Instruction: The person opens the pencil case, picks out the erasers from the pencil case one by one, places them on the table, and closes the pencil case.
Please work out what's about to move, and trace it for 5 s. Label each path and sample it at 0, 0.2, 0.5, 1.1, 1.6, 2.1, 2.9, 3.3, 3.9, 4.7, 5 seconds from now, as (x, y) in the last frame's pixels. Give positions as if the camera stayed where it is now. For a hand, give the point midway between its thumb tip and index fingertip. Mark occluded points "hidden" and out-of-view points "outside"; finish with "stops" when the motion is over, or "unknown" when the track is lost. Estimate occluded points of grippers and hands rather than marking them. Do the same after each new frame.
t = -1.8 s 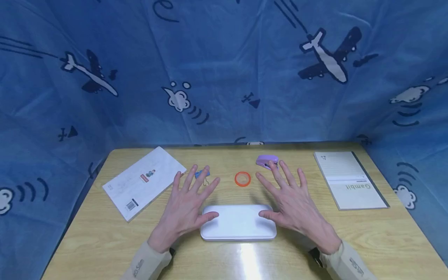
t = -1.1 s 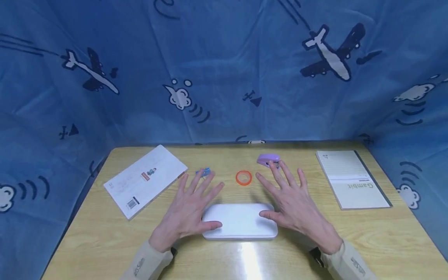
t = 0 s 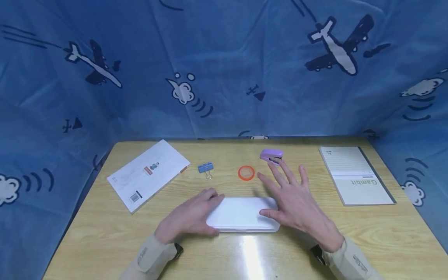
white pencil case: (243, 215) (241, 211) (239, 208) (239, 207) (239, 207) (239, 207) (240, 210) (242, 211) (242, 204) stops
left hand: (222, 209) (222, 207) (221, 205) (221, 203) (221, 204) (221, 207) (219, 206) (213, 201) (211, 197) (215, 200) (215, 200)
right hand: (257, 191) (254, 198) (247, 207) (250, 209) (249, 209) (248, 210) (250, 208) (246, 196) (245, 173) (225, 204) (221, 206)

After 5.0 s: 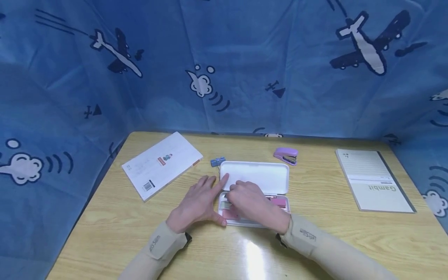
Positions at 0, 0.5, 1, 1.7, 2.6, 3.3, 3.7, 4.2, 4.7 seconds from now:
pale green eraser: (225, 205) (229, 200) (280, 186) (307, 191) (305, 188) (309, 188) stops
pink eraser: (255, 201) (255, 201) (255, 201) (255, 201) (255, 201) (255, 201) (255, 201) (254, 200) (262, 193)
right hand: (233, 202) (235, 196) (286, 183) (308, 187) (304, 182) (262, 196) (257, 199) (257, 198) (266, 192)

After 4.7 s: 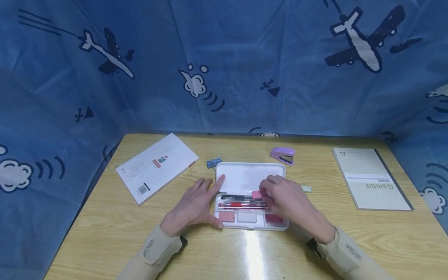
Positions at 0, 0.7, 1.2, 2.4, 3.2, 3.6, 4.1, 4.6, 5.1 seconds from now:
pink eraser: (259, 194) (307, 188) (332, 189) stops
pink eraser: (275, 202) (275, 202) (275, 202) (275, 202) (274, 202) (274, 202) (286, 197) (306, 201) (307, 202)
right hand: (263, 192) (309, 189) (331, 188) (317, 187) (272, 201) (271, 201) (282, 197) (299, 201) (302, 202)

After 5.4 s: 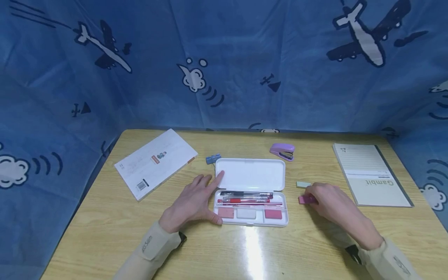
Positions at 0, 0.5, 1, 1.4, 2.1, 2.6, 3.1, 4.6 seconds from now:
salmon pink eraser: (225, 212) (225, 212) (225, 212) (225, 212) (225, 213) (227, 213) hidden (332, 203)
right hand: (302, 199) (300, 197) (269, 194) (237, 206) (225, 207) (227, 207) (248, 197) (331, 199)

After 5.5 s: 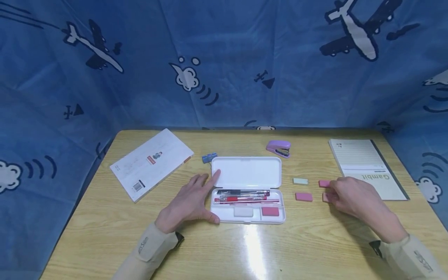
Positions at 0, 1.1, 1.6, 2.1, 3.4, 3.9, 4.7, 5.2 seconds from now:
white eraser: (244, 212) (244, 212) (244, 212) (241, 210) (308, 212) (309, 215) (308, 215) hidden
right hand: (324, 193) (249, 205) (246, 207) (249, 208) (312, 206) (312, 211) (308, 207) (281, 205)

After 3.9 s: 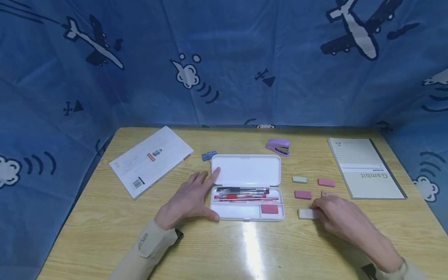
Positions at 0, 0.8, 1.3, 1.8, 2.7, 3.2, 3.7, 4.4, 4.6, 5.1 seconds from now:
dark pink eraser: (270, 209) (270, 209) (270, 209) (270, 209) (269, 206) (296, 201) (331, 208) (335, 216) stops
right hand: (311, 209) (307, 205) (280, 203) (272, 205) (273, 203) (297, 198) (331, 206) (332, 212) stops

